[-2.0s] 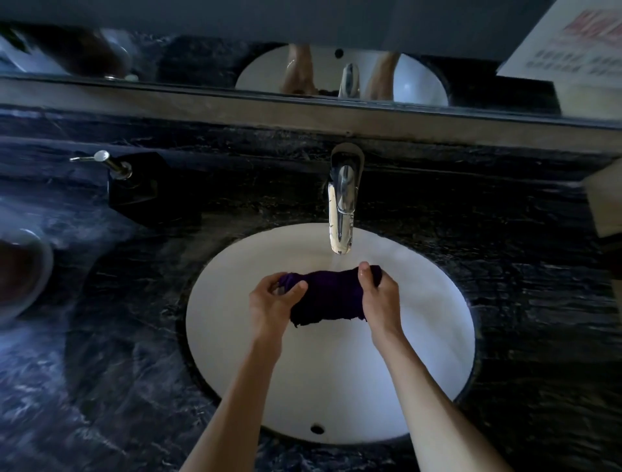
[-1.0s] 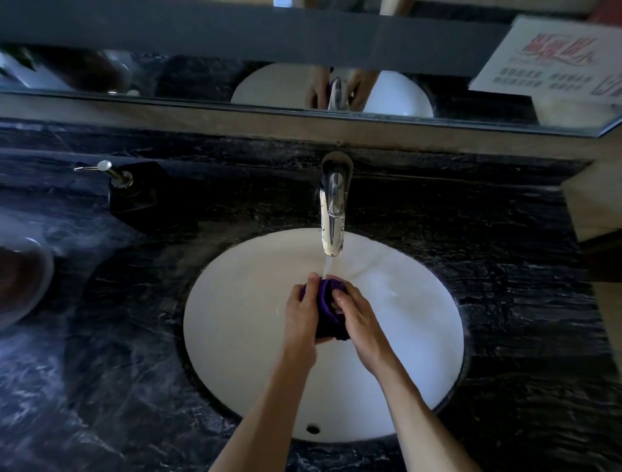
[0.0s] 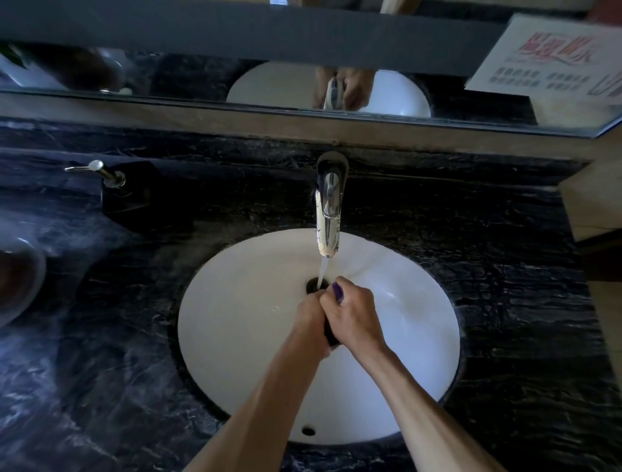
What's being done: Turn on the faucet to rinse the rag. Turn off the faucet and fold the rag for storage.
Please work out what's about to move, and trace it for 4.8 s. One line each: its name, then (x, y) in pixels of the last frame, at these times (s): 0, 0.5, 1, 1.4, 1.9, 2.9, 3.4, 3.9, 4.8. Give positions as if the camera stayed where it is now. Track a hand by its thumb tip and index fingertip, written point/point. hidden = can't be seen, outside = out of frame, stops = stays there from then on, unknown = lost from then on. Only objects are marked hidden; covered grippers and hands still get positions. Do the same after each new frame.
purple rag: (331, 316) (329, 330) (349, 328) (351, 341) (346, 345) (330, 332) (331, 353) (313, 313) (272, 316)
left hand: (333, 293)/(342, 299) (324, 311)/(329, 300) (375, 346)/(374, 338) (367, 366)/(367, 355) (349, 357)/(350, 352) (341, 360)/(337, 348) (332, 373)/(322, 362) (335, 338)/(327, 321) (297, 332)/(285, 303)
right hand: (328, 290)/(337, 307) (329, 294)/(332, 308) (331, 299)/(351, 305) (325, 311)/(350, 329) (330, 314)/(335, 326) (344, 330)/(337, 317) (343, 363)/(339, 358) (341, 292)/(329, 269) (332, 224)/(333, 247)

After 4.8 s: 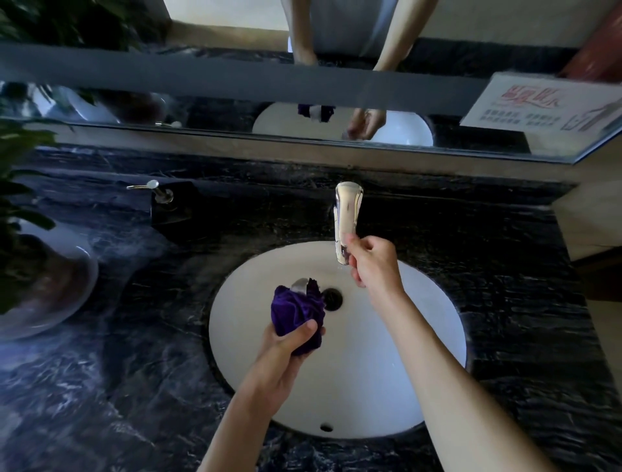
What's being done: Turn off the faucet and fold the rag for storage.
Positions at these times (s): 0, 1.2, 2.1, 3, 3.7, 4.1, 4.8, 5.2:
purple rag: (297, 315) (444, 397) outside (550, 426) (549, 430) (547, 433) (541, 390) (536, 314)
left hand: (320, 328)/(307, 305) (426, 367)/(435, 353) outside/(597, 445) (498, 397)/(477, 382) (495, 410)/(477, 401) (487, 374)/(481, 363) (475, 337)/(481, 329) (475, 273)/(480, 267)
right hand: (349, 235)/(350, 255) (477, 390)/(460, 370) outside (607, 397)/(601, 393) (602, 424)/(608, 416) (549, 373)/(551, 360) (571, 346)/(566, 333) (572, 280)/(574, 263)

